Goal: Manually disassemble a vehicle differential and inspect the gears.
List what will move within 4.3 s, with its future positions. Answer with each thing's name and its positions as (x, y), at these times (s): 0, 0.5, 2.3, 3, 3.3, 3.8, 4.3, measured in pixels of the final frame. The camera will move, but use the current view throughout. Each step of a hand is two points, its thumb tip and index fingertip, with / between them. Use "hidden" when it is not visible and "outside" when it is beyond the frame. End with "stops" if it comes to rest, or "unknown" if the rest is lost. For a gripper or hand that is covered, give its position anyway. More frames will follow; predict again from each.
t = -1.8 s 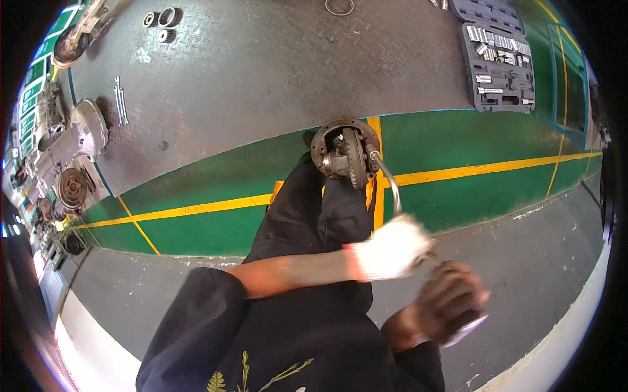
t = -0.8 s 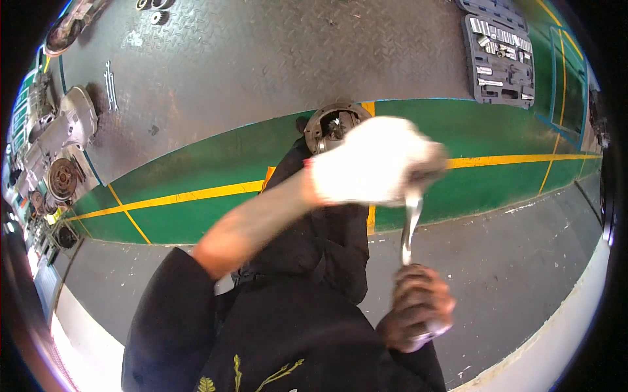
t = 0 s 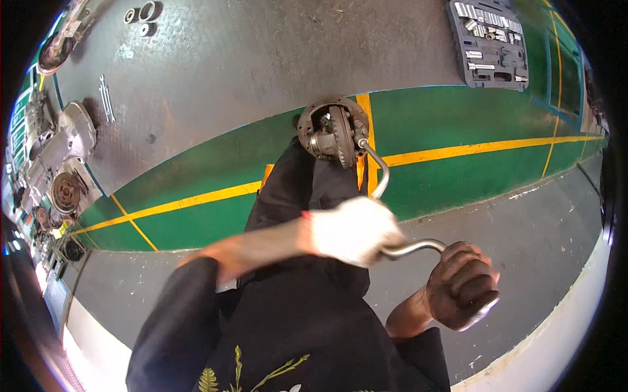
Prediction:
steel speed handle crank wrench: (381, 230) (441, 193) (353, 238) (430, 241) (412, 238) (425, 242) (404, 252)
perforated metal adjuster ring: hidden hidden outside outside (336, 6) stops
left hand: (404, 231)/(407, 227) (438, 193)/(444, 188) outside outside (342, 83)/(350, 67) (356, 158)/(371, 152) (358, 157)/(370, 141)
right hand: (418, 305)/(419, 302) (457, 313)/(446, 318) (459, 315)/(435, 328) (468, 298)/(448, 304) (464, 293)/(440, 301) (458, 302)/(433, 307) (453, 338)/(424, 330)

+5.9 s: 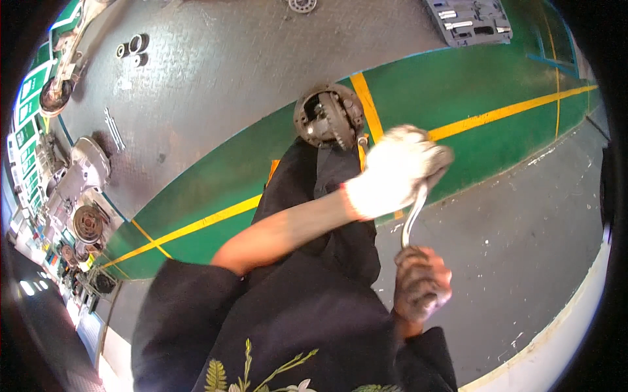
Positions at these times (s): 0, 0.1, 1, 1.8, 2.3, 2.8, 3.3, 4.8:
steel speed handle crank wrench: (422, 186) (395, 208) (411, 195) (400, 177) (401, 202) (415, 166) (374, 212) (422, 237)
left hand: (429, 184)/(423, 178) (431, 189)/(425, 182) (417, 214)/(410, 209) (404, 194)/(404, 185) (413, 216)/(410, 212) (422, 186)/(418, 176) (402, 218)/(408, 213) (362, 143)/(361, 136)
right hand: (423, 289)/(414, 291) (431, 251)/(431, 276) (463, 276)/(433, 284) (488, 257)/(458, 276) (498, 258)/(468, 276) (467, 274)/(441, 287) (475, 266)/(447, 279) (497, 297)/(470, 304)

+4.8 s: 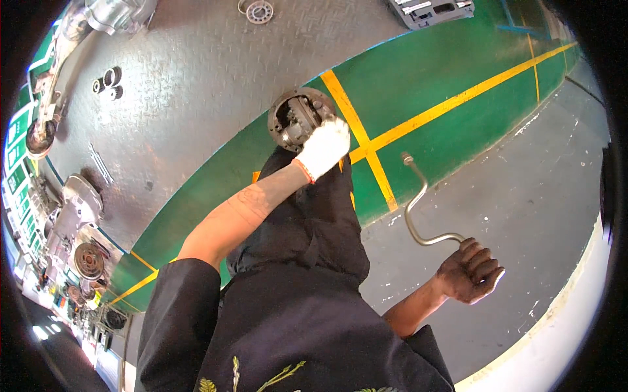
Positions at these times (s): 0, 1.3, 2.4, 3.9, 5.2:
steel speed handle crank wrench: (412, 223) (433, 186) (412, 180) (449, 205) (312, 13)
differential assembly with ring gear: (301, 120) (301, 120) (301, 120) (301, 120) (297, 141)
dark steel bolt: hidden (247, 63) (235, 53) stops
left hand: (340, 141)/(338, 134) (246, 69)/(243, 63) outside (307, 155)/(306, 136) (275, 146)/(259, 140)
right hand: (501, 270)/(474, 282) (491, 235)/(464, 249) (439, 221)/(430, 238) (442, 218)/(426, 234) (314, 121)/(318, 121)

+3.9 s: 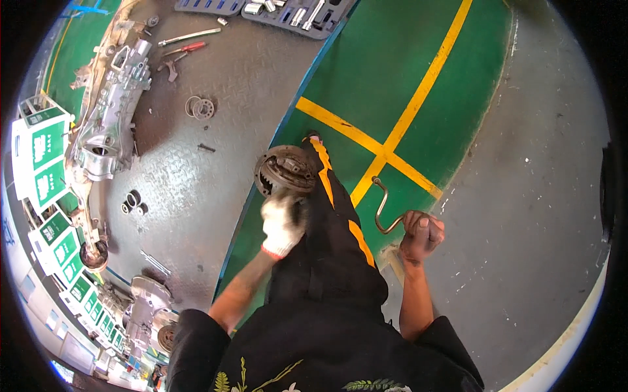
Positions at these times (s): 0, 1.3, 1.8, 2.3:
steel speed handle crank wrench: (380, 220) (240, 85) stops
differential assembly with ring gear: (286, 172) (288, 194) (229, 220) (202, 195)
left hand: (298, 204)/(288, 190) (276, 205)/(265, 203) (231, 237)/(223, 233) (202, 215)/(200, 211)
right hand: (422, 216)/(420, 236) (293, 171)/(301, 167) (227, 192)/(240, 184) (205, 172)/(221, 162)

